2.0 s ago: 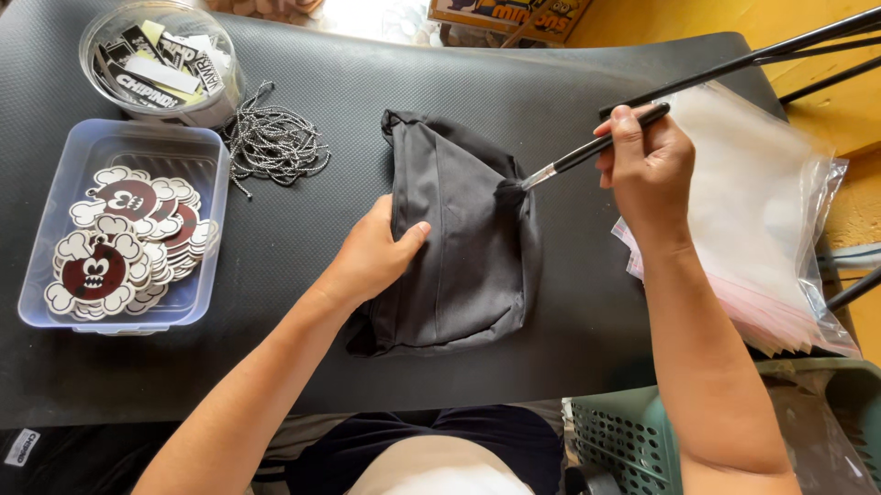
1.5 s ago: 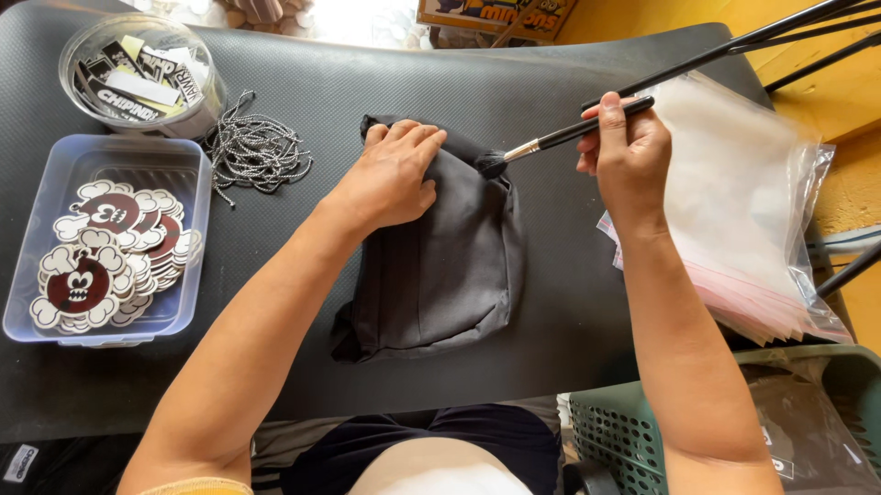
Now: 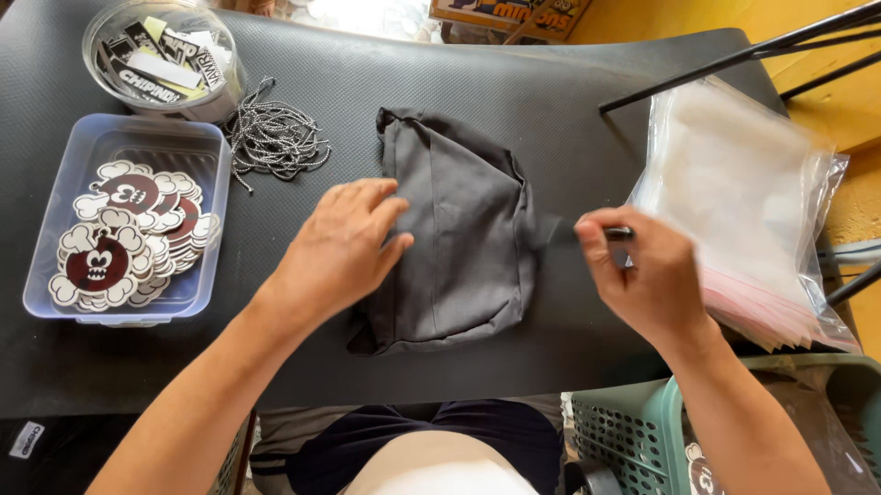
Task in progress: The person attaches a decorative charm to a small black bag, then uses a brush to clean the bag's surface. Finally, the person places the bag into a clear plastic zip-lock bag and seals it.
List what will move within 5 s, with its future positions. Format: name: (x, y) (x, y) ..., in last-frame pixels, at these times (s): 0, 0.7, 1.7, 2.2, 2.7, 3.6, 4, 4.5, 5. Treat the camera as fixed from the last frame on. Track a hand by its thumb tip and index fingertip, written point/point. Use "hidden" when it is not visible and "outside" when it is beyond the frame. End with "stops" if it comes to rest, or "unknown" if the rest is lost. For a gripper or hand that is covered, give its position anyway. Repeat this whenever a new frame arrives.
small black bag: (449, 231) (444, 232) (445, 239) (445, 239) (448, 235) (453, 236) (451, 233) (460, 231) (566, 125)
black makeup brush: (589, 232) (609, 196) (486, 282) (497, 256) (530, 199) (604, 182) (607, 194) stops
left hand: (403, 241)/(403, 209) (533, 284)/(535, 245) (418, 374)/(395, 406) (367, 296)/(352, 285) (384, 310)/(364, 289) (404, 253)/(372, 237) (408, 242)/(377, 225) (408, 244)/(394, 225) (440, 171)/(443, 141)
right hand: (584, 228)/(579, 227) (634, 197)/(628, 191) (501, 279)/(496, 268) (529, 242)/(512, 241) (541, 190)/(536, 192) (559, 219)/(569, 193) (497, 183)/(520, 169) (526, 182)/(532, 163) (663, 153)/(696, 114)

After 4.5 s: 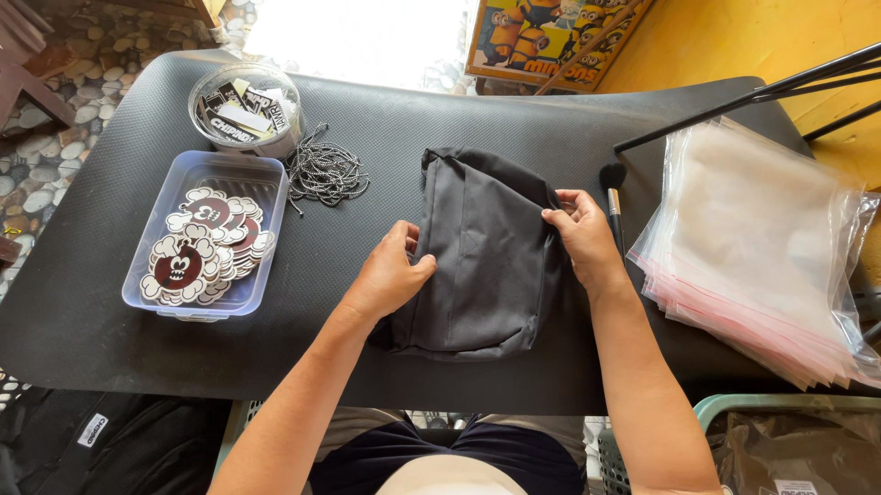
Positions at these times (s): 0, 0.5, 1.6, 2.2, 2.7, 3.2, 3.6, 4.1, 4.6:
small black bag: (482, 254) (571, 158) (492, 276) (494, 271) (492, 265) (489, 276) (489, 266) (487, 263) (481, 265)
black makeup brush: (615, 220) (615, 220) (615, 220) (615, 220) (615, 220) (615, 220) (615, 220) (622, 207) (488, 206)
left hand: (434, 262)/(423, 246) (461, 194)/(464, 170) (420, 247)/(437, 239) (456, 277)/(441, 299) (514, 329)/(489, 279) (448, 380)/(447, 321) (443, 374)/(446, 317) (457, 391)/(443, 307) (439, 293)/(418, 252)
right hand: (545, 214)/(552, 197) (663, 183)/(691, 149) (573, 321)/(552, 303) (497, 327)/(502, 298) (538, 328)/(533, 315) (558, 308)/(558, 295) (597, 270)/(612, 253) (633, 234)/(637, 221) (516, 229)/(504, 210)

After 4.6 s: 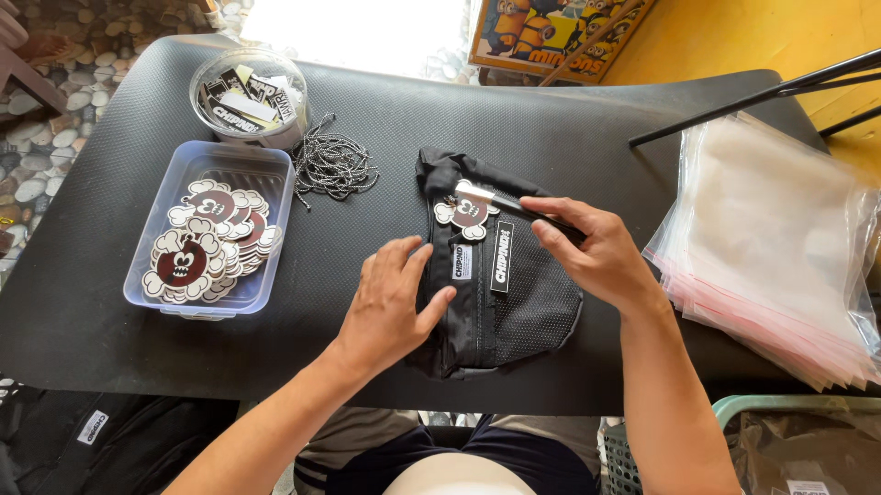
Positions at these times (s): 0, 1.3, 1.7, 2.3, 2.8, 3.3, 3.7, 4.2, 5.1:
black makeup brush: (507, 202) (510, 176) (530, 225) (544, 182) (567, 196) (634, 217) (608, 325) (615, 314) (589, 187)
left hand: (453, 292)/(430, 249) (435, 170)/(438, 157) (436, 169)/(438, 159) (435, 167)/(437, 159) (437, 169)/(438, 159) stops
right hand: (535, 226)/(522, 206) (531, 183)/(519, 175) (534, 223)/(513, 230) (584, 194)/(567, 185) (592, 192)/(583, 191) (654, 205)/(647, 213) (652, 302)/(628, 321) (658, 283)/(634, 303) (606, 180)/(602, 184)

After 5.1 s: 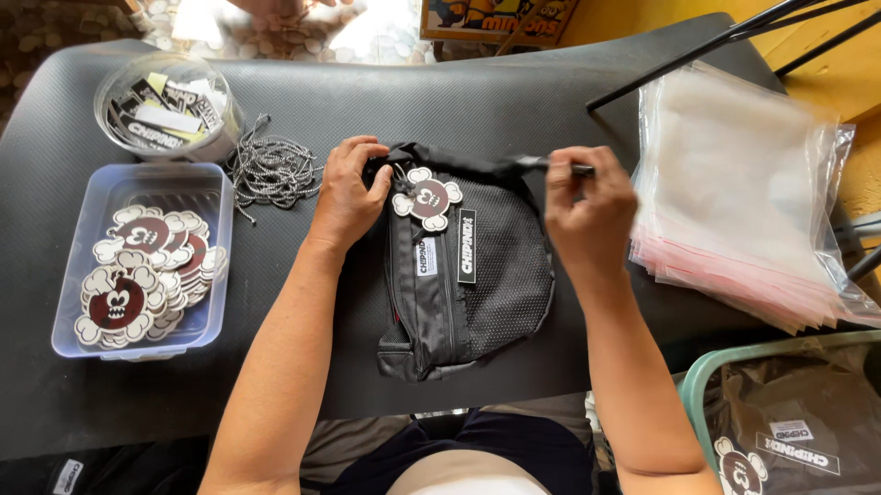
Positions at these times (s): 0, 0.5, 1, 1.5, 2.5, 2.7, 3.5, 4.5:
black makeup brush: (544, 165) (587, 178) (580, 198) stops
clear zip-lock bag: hidden hidden hidden hidden (741, 184) (743, 182) (587, 177) (450, 91)
left hand: (389, 168)/(387, 153) (393, 170)/(388, 153) (412, 180)/(405, 171) (492, 285)/(481, 263) (506, 375)/(486, 379) (533, 339)/(529, 324) (519, 166)/(519, 165) (372, 107)/(368, 106)
right hand: (561, 156)/(557, 160) (603, 188)/(596, 183) (552, 250)/(563, 236) (582, 228)/(585, 220) (731, 214)/(734, 217) (800, 183)/(796, 182) (640, 242)/(633, 214) (527, 148)/(543, 86)

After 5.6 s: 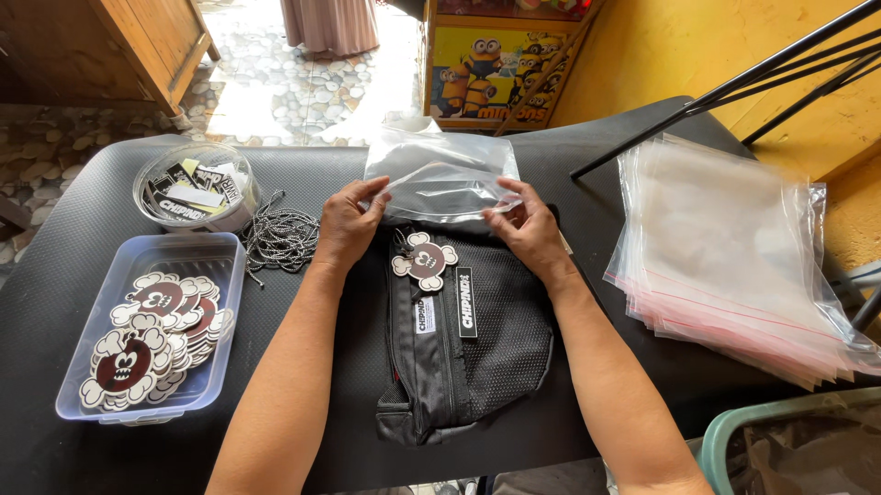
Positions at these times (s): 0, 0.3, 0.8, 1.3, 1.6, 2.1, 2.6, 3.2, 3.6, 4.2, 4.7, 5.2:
small black bag: (465, 323) (465, 323) (465, 323) (465, 323) (465, 323) (465, 323) (465, 323) (466, 329) (454, 305) (448, 298) (455, 327) (458, 308)
clear zip-lock bag: (443, 172) (441, 168) (437, 170) (437, 173) (438, 173) (440, 178) (441, 182) (441, 184) (439, 183) (435, 189) (447, 204) (447, 203)
left hand: (389, 195)/(389, 178) (384, 198)/(389, 169) (371, 202)/(362, 173) (367, 213)/(358, 188) (369, 225)/(361, 202) (371, 225)/(361, 197) (376, 234)/(368, 203) (380, 234)/(368, 206) (377, 242)/(380, 206) (378, 253)/(382, 218) (445, 283)/(450, 246) (463, 262)/(472, 261)
right hand: (483, 218)/(501, 181) (499, 201)/(500, 173) (494, 214)/(503, 182) (501, 218)/(508, 204) (503, 222)/(508, 214) (513, 222)/(516, 216) (516, 224)/(523, 220) (509, 247)/(524, 220) (507, 230)/(521, 226) (507, 243)/(508, 235) (538, 318)/(548, 296) (536, 291)/(539, 284)

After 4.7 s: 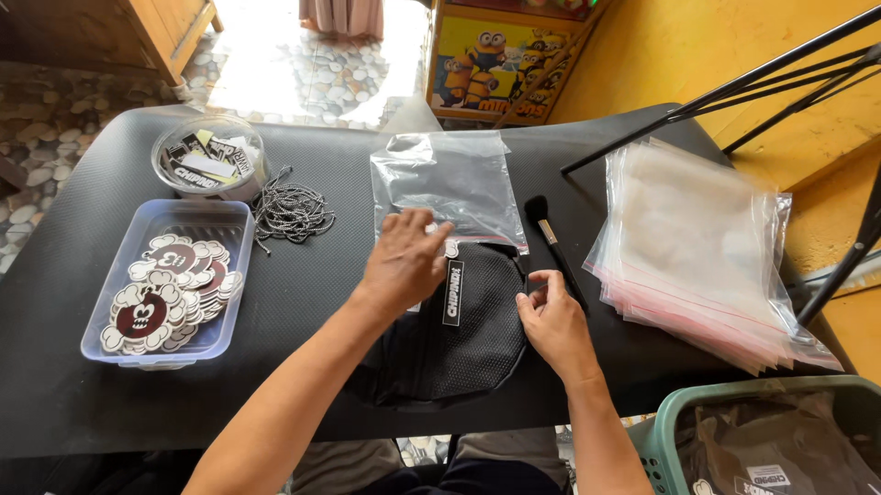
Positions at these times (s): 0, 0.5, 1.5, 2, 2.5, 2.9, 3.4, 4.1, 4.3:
small black bag: (447, 300) (450, 285) (444, 230) (446, 262) (434, 235) (444, 262) (441, 249) (448, 243) (448, 238)
clear zip-lock bag: (446, 190) (446, 189) (446, 191) (440, 217) (428, 206) (439, 233) (439, 227) stops
left hand: (439, 262)/(446, 229) (458, 244)/(466, 244) (361, 257)/(377, 258) (380, 285)/(375, 289) (384, 279)/(384, 274) (384, 285)/(382, 282) (382, 269)/(379, 271) (379, 288)/(380, 280) (379, 286)/(380, 279)
right hand: (522, 298)/(532, 279) (522, 274)/(525, 268) (463, 311)/(459, 311) (444, 362)/(457, 340) (463, 302)/(468, 294) (432, 367)/(437, 328) (437, 334)/(433, 303) (449, 321)/(432, 297) (451, 312)/(436, 287)

